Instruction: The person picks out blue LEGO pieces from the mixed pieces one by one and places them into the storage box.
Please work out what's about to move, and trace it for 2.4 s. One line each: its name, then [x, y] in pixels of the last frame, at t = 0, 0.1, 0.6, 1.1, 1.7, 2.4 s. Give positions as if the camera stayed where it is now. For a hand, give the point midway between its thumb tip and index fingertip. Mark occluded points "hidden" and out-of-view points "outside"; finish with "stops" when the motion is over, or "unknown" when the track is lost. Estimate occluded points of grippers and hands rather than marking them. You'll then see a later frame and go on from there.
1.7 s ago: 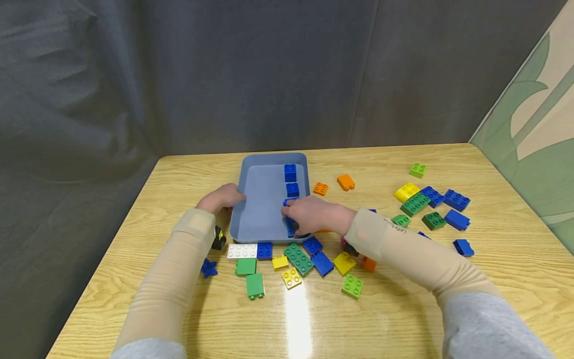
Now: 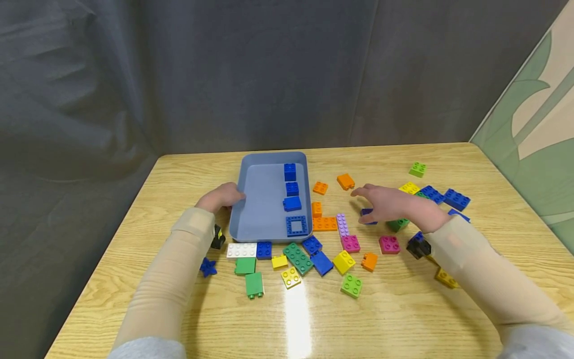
small blue square LEGO brick: [368, 215] [368, 215] [367, 216] [367, 215] [362, 203] [332, 181]
right hand: [360, 208] [362, 212] [369, 221] [370, 220] [365, 206] [337, 186]

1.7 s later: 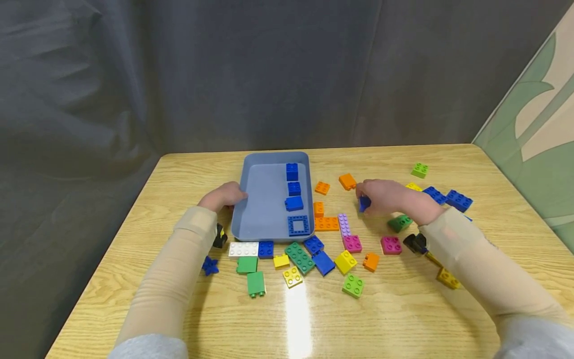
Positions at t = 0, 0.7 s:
small blue square LEGO brick: [364, 203] [334, 181]
right hand: [367, 207] [339, 186]

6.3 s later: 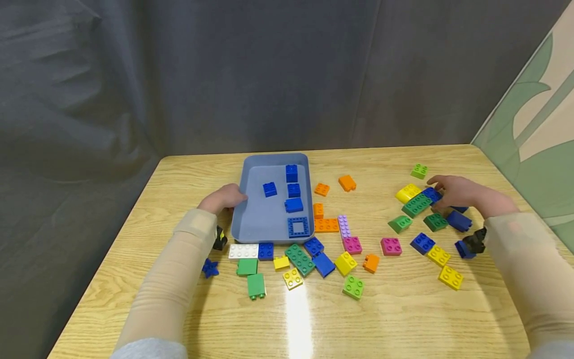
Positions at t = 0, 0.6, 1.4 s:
blue rectangular LEGO brick: [432, 194] [431, 194] [427, 168]
right hand: [437, 197] [436, 197] [431, 170]

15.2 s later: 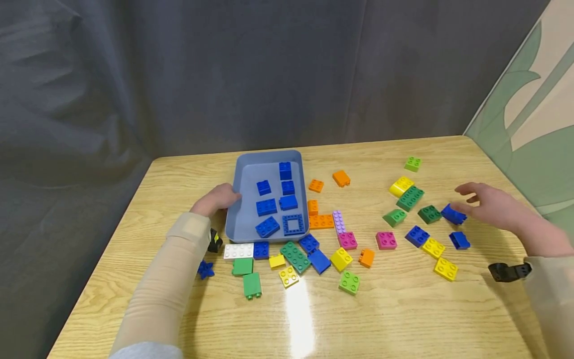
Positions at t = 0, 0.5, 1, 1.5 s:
right hand: [461, 199] [456, 214] [458, 216] [460, 210]

